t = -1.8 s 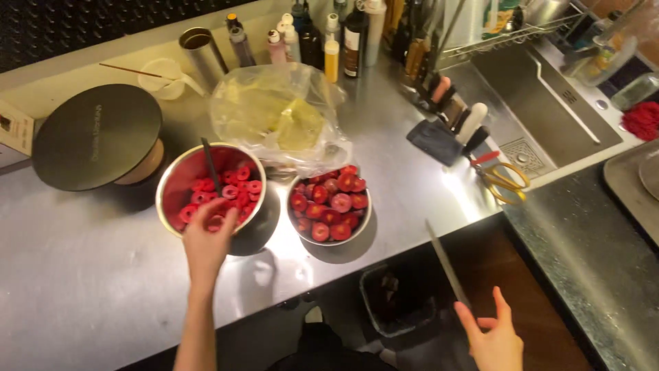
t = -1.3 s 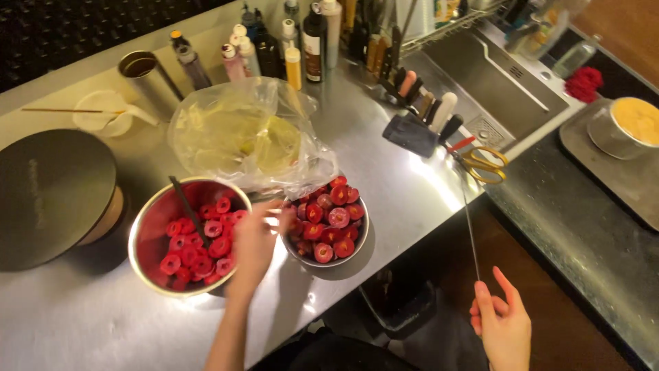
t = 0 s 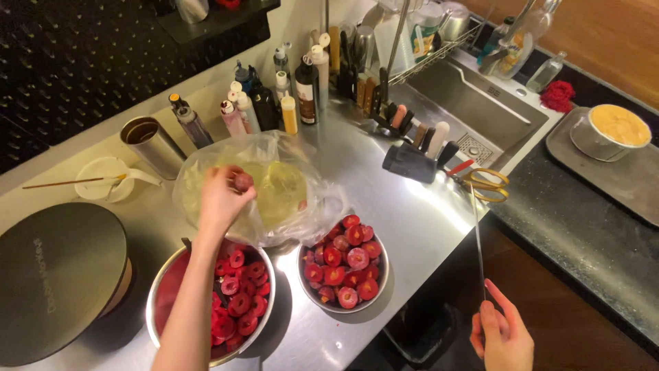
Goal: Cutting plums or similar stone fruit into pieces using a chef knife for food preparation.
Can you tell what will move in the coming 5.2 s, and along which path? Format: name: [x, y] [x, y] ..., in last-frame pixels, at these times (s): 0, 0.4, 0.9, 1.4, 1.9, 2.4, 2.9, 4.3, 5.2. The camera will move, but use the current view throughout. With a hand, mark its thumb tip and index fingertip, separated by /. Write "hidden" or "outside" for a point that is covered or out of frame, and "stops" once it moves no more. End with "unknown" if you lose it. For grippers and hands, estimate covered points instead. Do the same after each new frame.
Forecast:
chef knife with black handle: [480, 258] [481, 250] [536, 263] [533, 258] [533, 255] [514, 258] [523, 261] [538, 265] [514, 262]
dark red plum: [242, 182] [450, 267] [540, 295] [535, 289] [544, 295] [531, 299] [550, 301] [546, 286] [516, 274]
left hand: [252, 191]/[243, 178] [437, 274]/[436, 242] [548, 312]/[523, 277] [539, 303]/[519, 276] [545, 314]/[531, 281] [528, 303]/[516, 286] [546, 319]/[535, 286] [556, 307]/[535, 267] [528, 292]/[513, 259]
right hand: [484, 307]/[487, 286] [518, 330]/[474, 287] [595, 357]/[558, 301] [596, 350]/[554, 293] [595, 347]/[552, 297] [568, 342]/[544, 293] [578, 340]/[541, 291] [597, 343]/[545, 280] [564, 323]/[532, 278]

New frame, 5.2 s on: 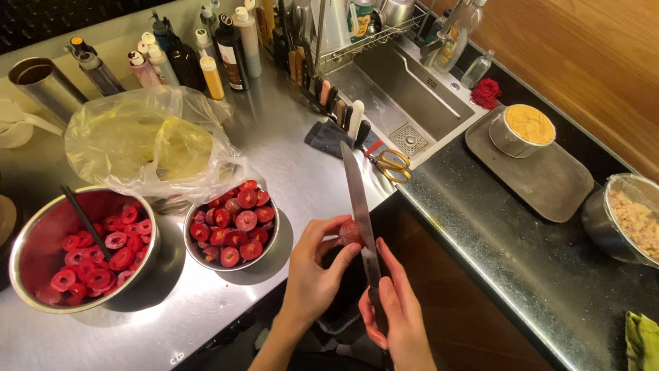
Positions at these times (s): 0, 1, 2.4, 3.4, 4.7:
chef knife with black handle: [364, 227] [227, 233] [202, 242] [334, 266] [332, 292]
dark red plum: [352, 233] hidden [222, 273] [365, 276] [377, 286]
left hand: [359, 250]/[352, 219] [264, 259]/[278, 278] [208, 253]/[220, 237] [356, 278]/[362, 260] [364, 303]/[371, 266]
right hand: [386, 281]/[381, 245] [263, 268]/[280, 255] [239, 272]/[243, 233] [379, 318]/[383, 268] [397, 340]/[392, 282]

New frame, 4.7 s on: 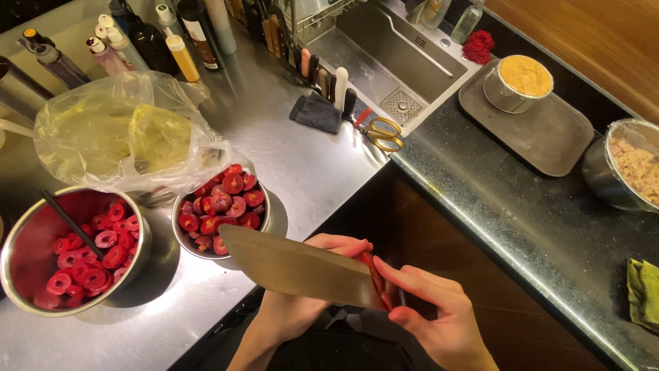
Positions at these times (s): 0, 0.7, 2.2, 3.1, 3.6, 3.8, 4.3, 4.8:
chef knife with black handle: [319, 275] [308, 281] [315, 279] [301, 293] [302, 282] [302, 281] [295, 285] [306, 288]
left hand: [354, 284]/[359, 245] [356, 284]/[357, 242] [353, 307]/[350, 248] [358, 300]/[360, 248] [362, 295]/[349, 252] [346, 275]/[353, 237] [345, 267]/[361, 245] [363, 299]/[364, 251]
right hand: [389, 318]/[381, 259] [373, 323]/[377, 255] [389, 325]/[384, 263] [373, 326]/[378, 266] [375, 325]/[378, 268] [375, 320]/[379, 267] [368, 326]/[375, 268] [379, 339]/[383, 272]

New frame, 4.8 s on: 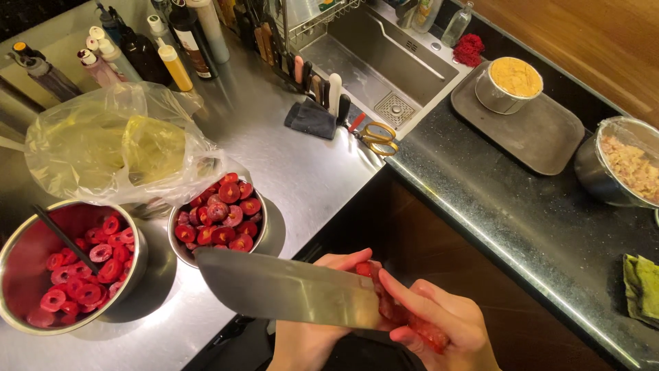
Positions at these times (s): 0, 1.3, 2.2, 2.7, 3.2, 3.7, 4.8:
chef knife with black handle: [311, 293] [310, 281] [309, 290] [318, 279] [319, 283] [331, 270] [397, 202]
dark red plum: [367, 274] [366, 266] [368, 267] [371, 269] [371, 265] [372, 268] [111, 269]
left hand: [369, 301]/[368, 253] [362, 296]/[362, 250] [362, 296]/[364, 251] [361, 309]/[361, 255] [369, 294]/[365, 245] [366, 297]/[365, 253] [136, 268]/[118, 263]
right hand: [386, 341]/[388, 274] [383, 322]/[385, 265] [383, 332]/[390, 267] [391, 326]/[391, 270] [386, 329]/[400, 262] [402, 324]/[393, 276] [399, 242]/[418, 223]

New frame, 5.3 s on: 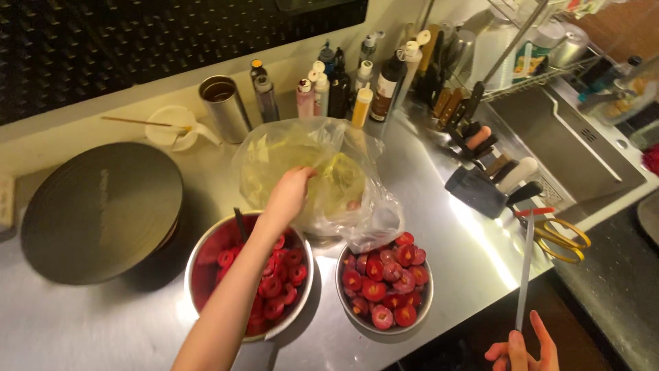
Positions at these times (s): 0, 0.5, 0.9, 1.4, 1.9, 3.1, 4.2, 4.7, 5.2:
chef knife with black handle: [523, 289] [531, 308] [536, 316] [565, 348] [605, 363] [580, 369] [589, 356] [599, 361] [599, 363]
brownish red plum: hidden hidden hidden hidden [527, 355] outside outside outside outside
left hand: [306, 187]/[313, 179] [330, 234]/[335, 234] [336, 239]/[344, 231] [337, 219]/[332, 210] [508, 356]/[517, 322] outside/[558, 370] outside outside outside
right hand: [515, 336]/[536, 320] [512, 356]/[540, 344] [520, 364]/[545, 349] outside/[573, 366] outside outside outside outside outside

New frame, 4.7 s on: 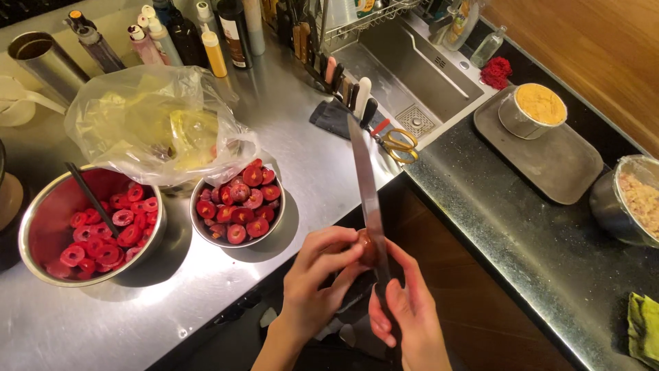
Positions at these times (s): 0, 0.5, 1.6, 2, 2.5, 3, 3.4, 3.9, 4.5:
chef knife with black handle: [372, 211] [368, 211] [375, 212] [363, 213] [344, 187] [205, 251] [274, 178] [270, 173] [321, 217]
brownish red plum: [366, 247] [369, 248] [360, 243] [356, 231] [337, 251] [266, 233] [220, 220] [243, 209] [350, 230]
left hand: [366, 266]/[356, 244] [369, 266]/[355, 235] [369, 266]/[351, 219] [356, 247]/[346, 211] [338, 249]/[334, 245] [255, 238]/[269, 243] [195, 217]/[231, 215] [234, 208]/[245, 198] [344, 235]/[350, 218]
right hand: [391, 282]/[382, 243] [390, 296]/[386, 245] [398, 300]/[383, 243] [376, 295]/[377, 249] [344, 236]/[350, 244] [244, 255]/[265, 234] [282, 205]/[298, 197] [286, 214]/[293, 187] [346, 267]/[367, 232]

